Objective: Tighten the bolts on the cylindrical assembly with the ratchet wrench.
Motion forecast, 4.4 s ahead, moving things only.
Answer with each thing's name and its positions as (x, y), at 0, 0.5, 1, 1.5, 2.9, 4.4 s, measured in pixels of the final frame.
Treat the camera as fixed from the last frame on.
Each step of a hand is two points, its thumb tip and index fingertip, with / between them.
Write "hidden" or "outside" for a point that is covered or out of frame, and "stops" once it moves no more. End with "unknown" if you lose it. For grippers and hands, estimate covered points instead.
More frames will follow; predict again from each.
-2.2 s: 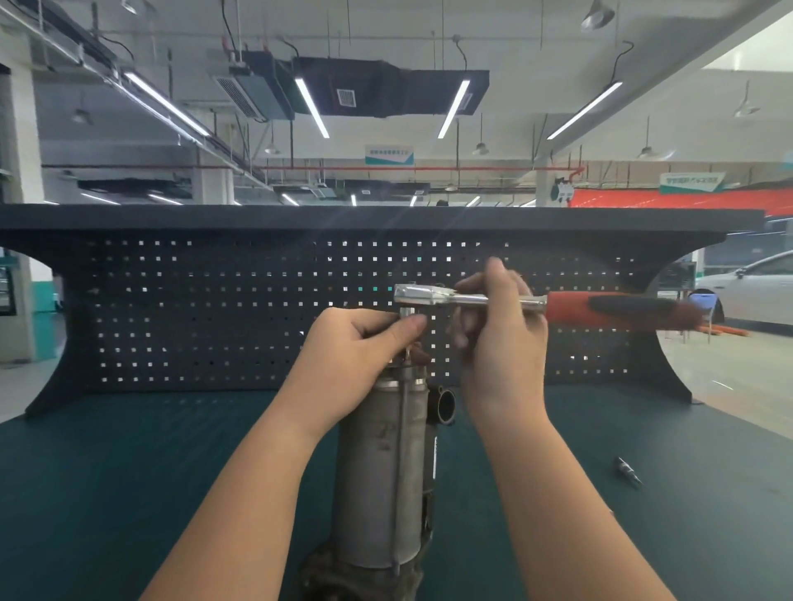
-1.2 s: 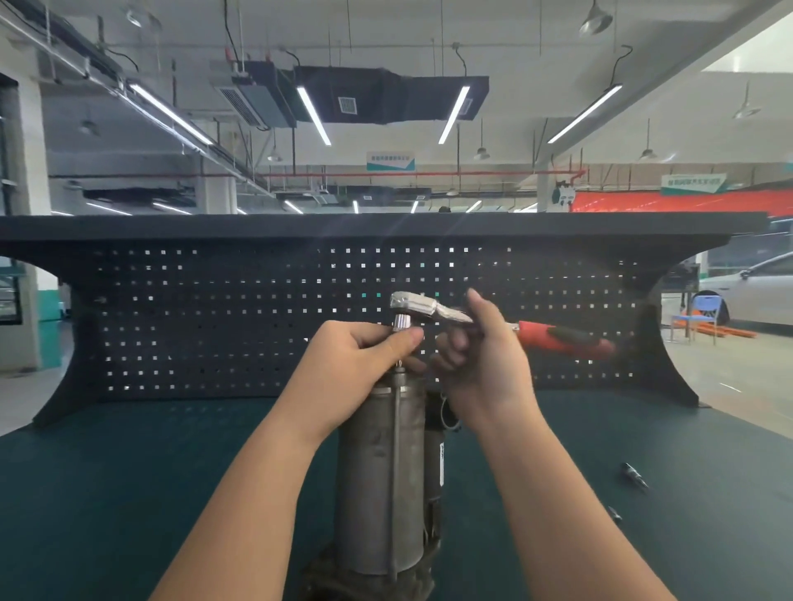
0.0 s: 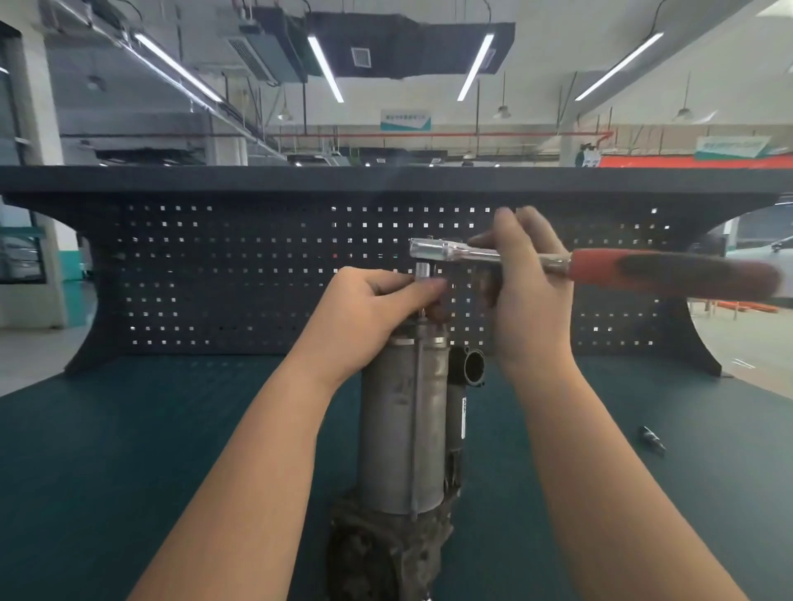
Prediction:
red-handled ratchet wrench: (576, 265) (557, 278) (556, 293) (578, 282) (573, 291) (565, 263)
gray cylindrical metal assembly: (404, 459) (404, 454) (408, 452) (411, 449) (413, 447) (408, 439)
left hand: (444, 278)/(453, 303) (446, 282)/(457, 298) (450, 281)/(460, 299) (455, 284)/(459, 302) (458, 283)/(470, 301) (464, 284)/(465, 293)
right hand: (499, 207)/(499, 247) (500, 233)/(494, 261) (495, 244)/(478, 256) (490, 247)/(499, 244) (501, 247)/(477, 215) (469, 205)/(455, 166)

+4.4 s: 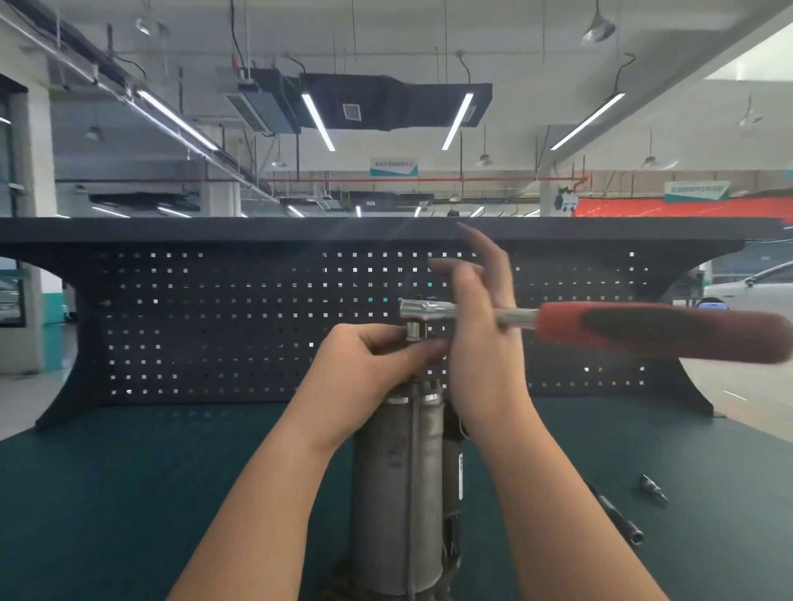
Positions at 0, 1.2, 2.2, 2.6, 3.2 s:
red-handled ratchet wrench: (551, 322) (561, 327) (611, 377) (523, 510) (529, 472)
gray cylindrical metal assembly: (400, 508) (399, 507) (421, 541) (414, 570) (385, 536)
left hand: (454, 342)/(455, 349) (407, 342)/(435, 383) (453, 362)/(461, 377) (432, 357)/(384, 324) (333, 350)/(381, 408)
right hand: (456, 266)/(441, 229) (472, 287)/(468, 293) (573, 290)/(520, 293) (518, 408)/(473, 429) (500, 406)/(462, 431)

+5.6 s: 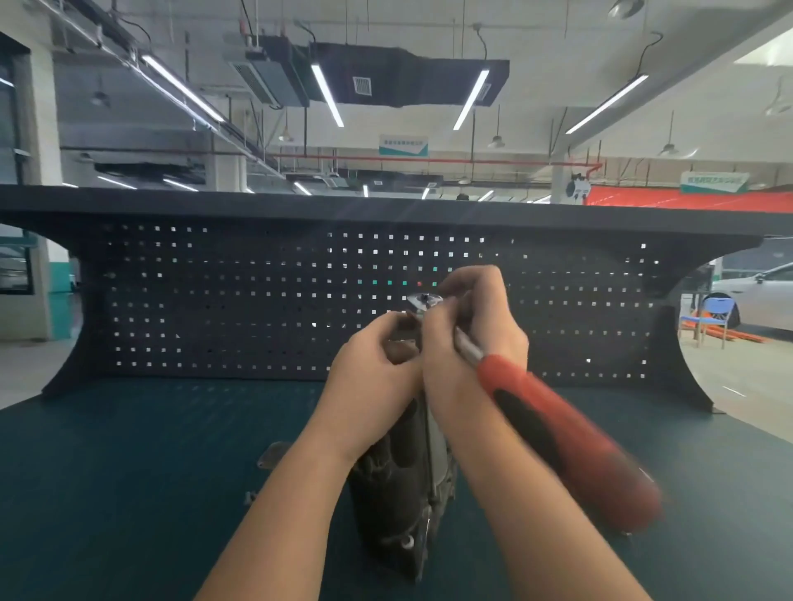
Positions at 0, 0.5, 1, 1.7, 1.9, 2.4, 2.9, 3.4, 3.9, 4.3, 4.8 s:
red-handled ratchet wrench: (508, 382) (547, 375) (534, 374) (499, 372) (480, 391) (533, 342) (430, 395) (421, 375) (486, 346) (351, 396) (346, 403)
gray cylindrical metal assembly: (399, 465) (399, 462) (400, 468) (404, 471) (404, 464) (414, 464) (386, 477) (384, 479) (401, 465) (395, 481) (389, 489)
left hand: (443, 339)/(448, 328) (447, 325)/(457, 316) (434, 339)/(449, 360) (434, 333)/(443, 340) (422, 331)/(436, 367) (444, 326)/(453, 361) (400, 321)/(419, 356) (404, 368)/(424, 342) (428, 338)/(436, 361) (412, 317)/(423, 359) (416, 320)/(424, 353)
right hand: (427, 303)/(433, 294) (470, 289)/(458, 317) (456, 288)/(443, 310) (424, 276)/(421, 249) (391, 288)/(388, 258) (455, 260)/(438, 250) (376, 291)/(373, 276) (369, 287)/(364, 285) (399, 278)/(397, 258) (341, 296)/(350, 265) (345, 301)/(355, 267)

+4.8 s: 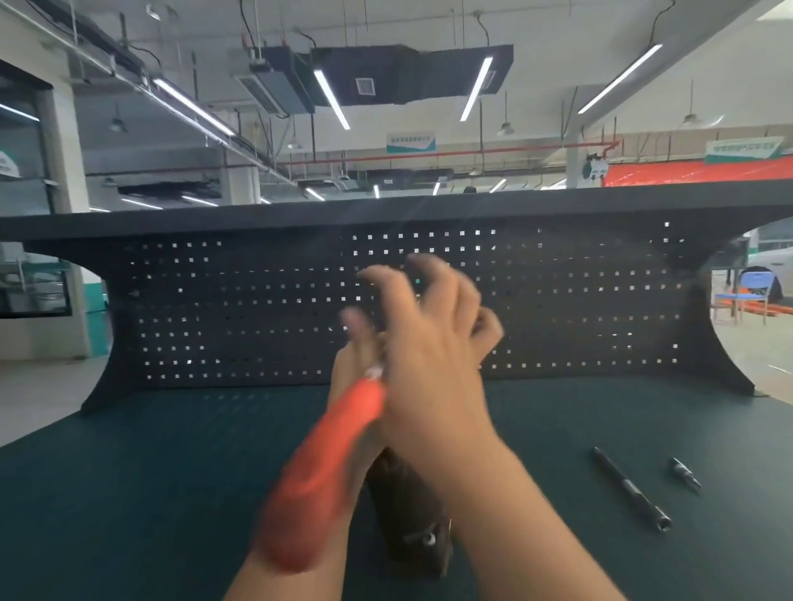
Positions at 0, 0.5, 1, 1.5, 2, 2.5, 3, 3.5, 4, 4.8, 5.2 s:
red-handled ratchet wrench: (356, 409) (392, 402) (391, 393) (451, 367) (483, 367) (524, 325) (527, 342) (546, 335) (553, 320) (350, 406) (378, 393)
gray cylindrical metal assembly: (406, 493) (430, 499) (429, 497) (421, 472) (419, 468) (419, 464) (419, 465) (425, 460) (421, 456) (417, 484) (420, 486)
left hand: (424, 320)/(435, 353) (417, 322)/(430, 339) (441, 337)/(437, 358) (439, 341)/(456, 366) (431, 343)/(434, 380) (435, 326)/(443, 345) (432, 326)/(444, 347) (434, 335)/(453, 348) (439, 332)/(450, 340) (433, 355)/(449, 353) (410, 372)/(386, 338)
right hand: (348, 307)/(356, 272) (364, 300)/(375, 268) (363, 301)/(375, 254) (387, 284)/(396, 248) (385, 287)/(406, 247) (435, 266)/(450, 237) (428, 273)/(441, 244) (438, 274)/(449, 247) (456, 267)/(463, 245) (341, 313)/(353, 286) (370, 301)/(375, 272)

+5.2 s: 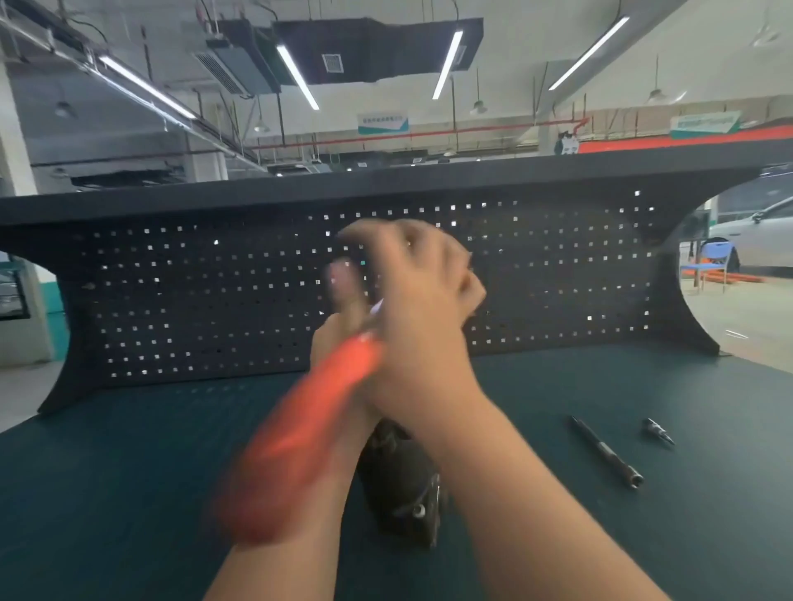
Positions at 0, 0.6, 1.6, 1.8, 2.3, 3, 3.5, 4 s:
red-handled ratchet wrench: (347, 369) (449, 333) (534, 267) (405, 363) (310, 390) (539, 271) (543, 274) (551, 290)
gray cylindrical metal assembly: (399, 465) (400, 446) (404, 420) (363, 464) (392, 465) (407, 426) stops
left hand: (384, 347)/(357, 313) (401, 295)/(414, 328) (422, 308)/(429, 316) (413, 306)/(418, 314) (395, 289)/(398, 329) (430, 302)/(436, 305) (432, 302)/(436, 299) (446, 308)/(448, 300)
right hand: (332, 269)/(337, 238) (359, 248)/(360, 245) (441, 222)/(438, 215) (353, 267)/(356, 229) (320, 279)/(320, 246) (448, 228)/(445, 221) (444, 226)/(442, 225) (437, 240)/(437, 219)

